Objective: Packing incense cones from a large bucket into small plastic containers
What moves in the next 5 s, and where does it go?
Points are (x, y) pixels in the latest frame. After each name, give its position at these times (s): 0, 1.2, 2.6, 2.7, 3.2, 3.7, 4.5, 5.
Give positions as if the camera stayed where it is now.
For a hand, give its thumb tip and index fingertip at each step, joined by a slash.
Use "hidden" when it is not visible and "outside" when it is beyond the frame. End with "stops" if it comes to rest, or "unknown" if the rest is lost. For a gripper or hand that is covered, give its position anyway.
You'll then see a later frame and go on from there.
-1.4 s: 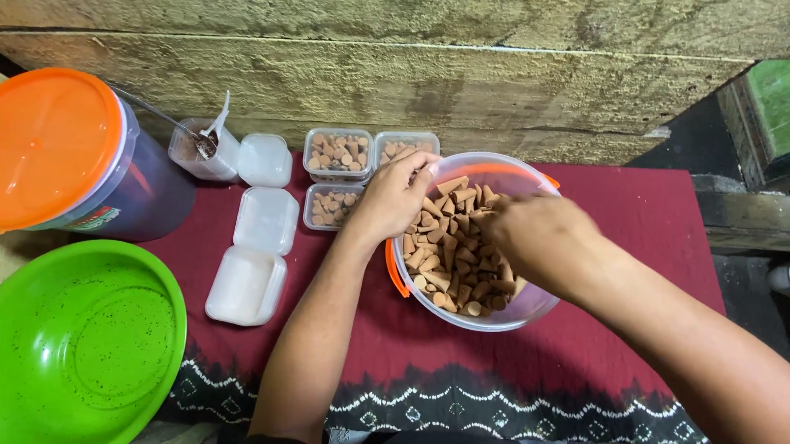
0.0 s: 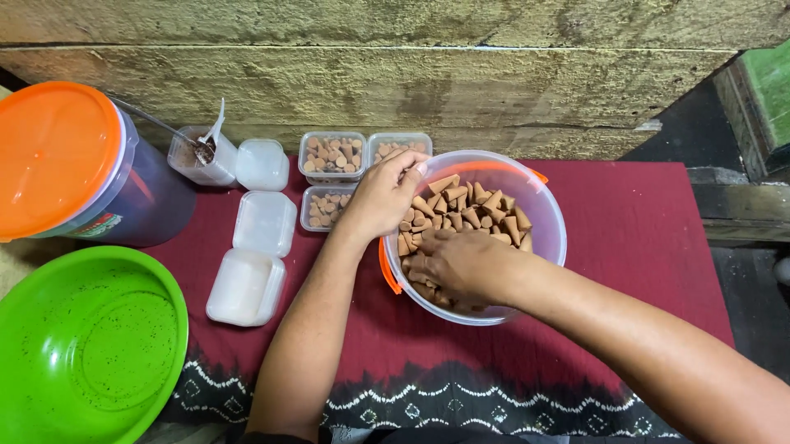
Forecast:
right hand: (434, 283)/(422, 271) (454, 275)/(453, 274) (489, 214)/(497, 221) (502, 186)/(497, 182) (493, 292)/(489, 281) (515, 249)/(531, 262) (459, 249)/(461, 245) (475, 190)/(469, 189)

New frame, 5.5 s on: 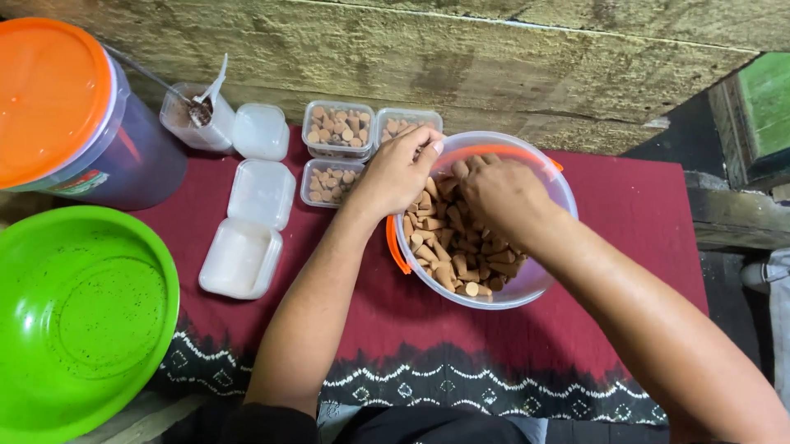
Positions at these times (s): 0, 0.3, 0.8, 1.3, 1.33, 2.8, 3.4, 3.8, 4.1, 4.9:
clear bucket with orange handle: (484, 221) (484, 221) (488, 219) (560, 229) (572, 229) (585, 235) stops
small clear plastic container: (239, 259) (239, 259) (239, 259) (239, 259) (239, 259) (239, 259) (236, 259) (230, 261) (230, 268) (415, 280)
left hand: (438, 144)/(444, 150) (438, 145)/(444, 150) (403, 185)/(415, 147) (483, 199)/(498, 160) (491, 198)/(506, 160) (257, 313)/(177, 294) (254, 292)/(180, 271) (251, 294)/(170, 278) (251, 307)/(156, 292) (387, 307)/(392, 240)
right hand: (471, 185)/(466, 177) (459, 236)/(454, 221) (579, 222)/(574, 166) (671, 251)/(683, 204) (678, 254)/(691, 207) (275, 251)/(261, 218) (259, 240)/(244, 219) (254, 245)/(237, 219) (255, 252)/(233, 223) (436, 296)/(445, 249)

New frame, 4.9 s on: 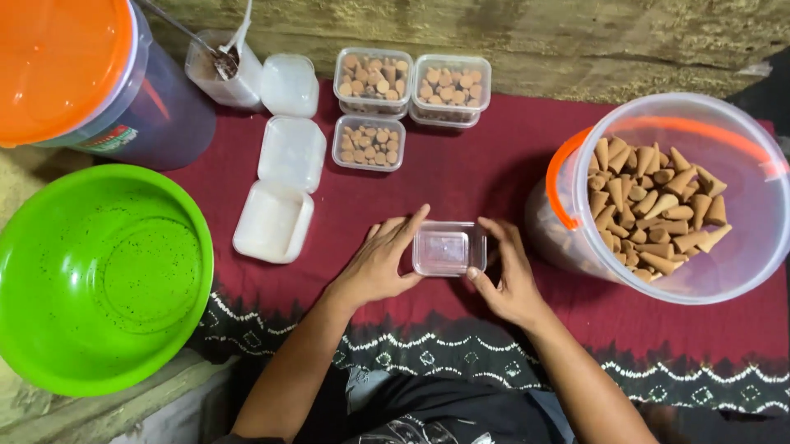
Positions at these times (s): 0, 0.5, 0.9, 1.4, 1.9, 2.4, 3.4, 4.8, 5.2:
left hand: (418, 277)/(425, 206) (417, 273)/(427, 207) (411, 280)/(430, 220) (424, 290)/(427, 213) (466, 216)/(492, 211) (620, 190)/(607, 184) (630, 158)/(617, 163) (416, 247)/(415, 238) (411, 246)/(418, 227)
right hand: (471, 267)/(483, 216) (466, 275)/(505, 215) (464, 279)/(468, 223) (550, 342)/(542, 310) (699, 192)/(682, 164) (664, 173)/(661, 144) (715, 165)/(731, 161) (438, 242)/(443, 243) (437, 242)/(440, 239)

